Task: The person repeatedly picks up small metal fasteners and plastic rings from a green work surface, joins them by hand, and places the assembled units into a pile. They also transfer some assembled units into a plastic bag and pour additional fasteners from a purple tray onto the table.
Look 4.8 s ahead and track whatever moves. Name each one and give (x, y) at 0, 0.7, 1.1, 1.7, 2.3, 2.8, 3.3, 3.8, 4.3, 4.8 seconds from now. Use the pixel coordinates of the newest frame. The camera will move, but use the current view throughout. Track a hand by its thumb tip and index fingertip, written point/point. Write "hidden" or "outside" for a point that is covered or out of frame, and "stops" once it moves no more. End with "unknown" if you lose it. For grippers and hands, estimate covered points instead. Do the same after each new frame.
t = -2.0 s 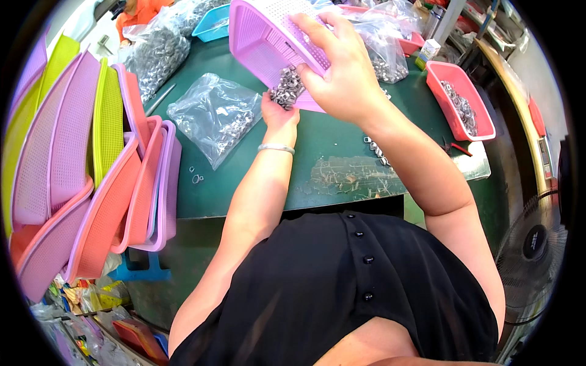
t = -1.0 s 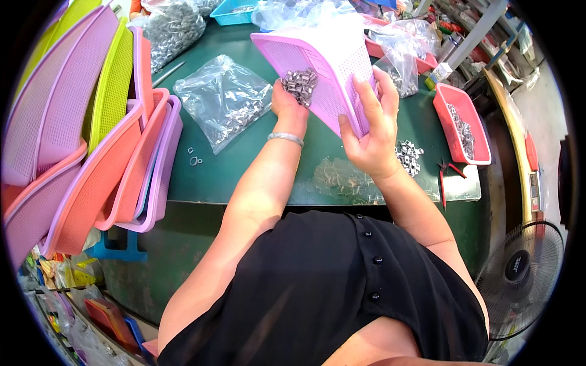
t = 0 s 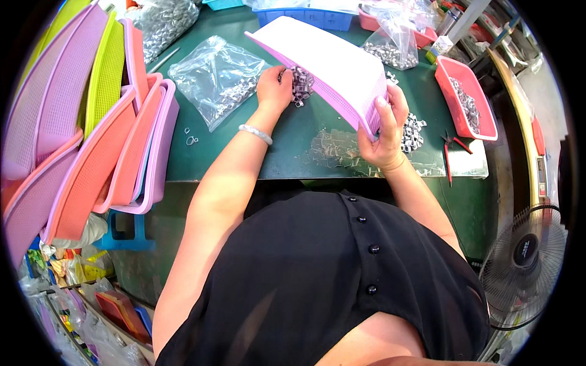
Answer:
purple plastic basket tray: (322, 69) (365, 35) (332, 22) (297, 18) (291, 42) stops
handful of metal fasteners: (299, 85) (302, 90) (302, 95) (301, 98) (309, 115) (307, 110) (310, 115) (313, 110) stops
small metal fastener: hidden hidden hidden hidden (269, 88) (269, 88) (269, 88) (275, 92) (299, 113) hidden
small metal fastener: hidden hidden hidden hidden hidden hidden hidden hidden (336, 119) (324, 128)
left hand: (288, 71)/(284, 71) (314, 78)/(297, 65) (311, 78)/(302, 68) (304, 81)/(296, 73) (313, 112)/(310, 96) (297, 115)/(290, 94) (298, 122)/(298, 105) (272, 96)/(276, 86) (297, 114)/(301, 104) (318, 123)/(326, 119)
right hand: (365, 125)/(374, 99) (397, 79)/(419, 51) (369, 50)/(385, 29) (347, 37)/(358, 23) (321, 108)/(315, 92) (382, 128)/(383, 120) (324, 129)/(322, 104) (333, 119)/(328, 113) (340, 124)/(334, 100) (327, 133)/(324, 102)

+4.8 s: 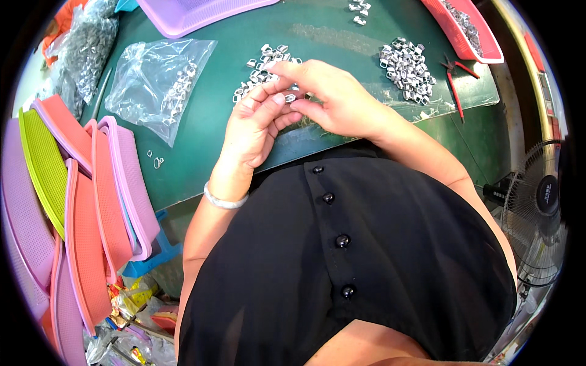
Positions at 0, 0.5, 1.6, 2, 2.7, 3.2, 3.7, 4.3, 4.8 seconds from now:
small metal fastener: hidden (307, 81) (299, 105) (309, 107) (314, 106) (316, 108) (332, 89) (347, 79) (359, 71)
small metal fastener: hidden hidden hidden hidden hidden hidden (321, 78) (318, 78) (304, 95)
left hand: (279, 93)/(290, 82) (278, 99)/(283, 87) (285, 101)/(294, 90) (297, 104)/(305, 94) (307, 109)/(310, 97) (310, 111)/(312, 97) (306, 106)/(311, 96) (297, 105)/(306, 100) (303, 106)/(305, 95)
right hand: (295, 104)/(275, 69) (315, 87)/(307, 74) (307, 111)/(303, 100) (315, 109)/(313, 102) (321, 107)/(308, 100) (323, 109)/(310, 102) (341, 90)/(338, 85) (323, 83)/(321, 76) (318, 107)/(315, 100)

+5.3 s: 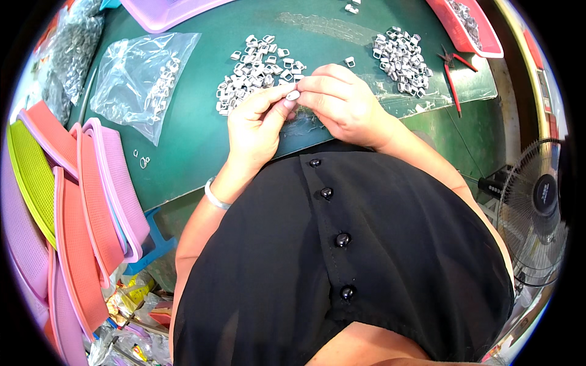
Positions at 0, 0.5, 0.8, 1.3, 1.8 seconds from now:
small metal fastener: (293, 95) (286, 92) (276, 103) hidden hidden
small metal fastener: (299, 66) (299, 66) (298, 67) (296, 70) (296, 84)
left hand: (291, 103)/(294, 88) (284, 100)/(291, 86) (281, 106)/(288, 89) (286, 96)/(291, 88) (302, 90)/(295, 80)
right hand: (311, 105)/(304, 98) (314, 79)/(308, 66) (309, 74)/(302, 62) (304, 72)/(301, 67) (301, 77)/(293, 85)

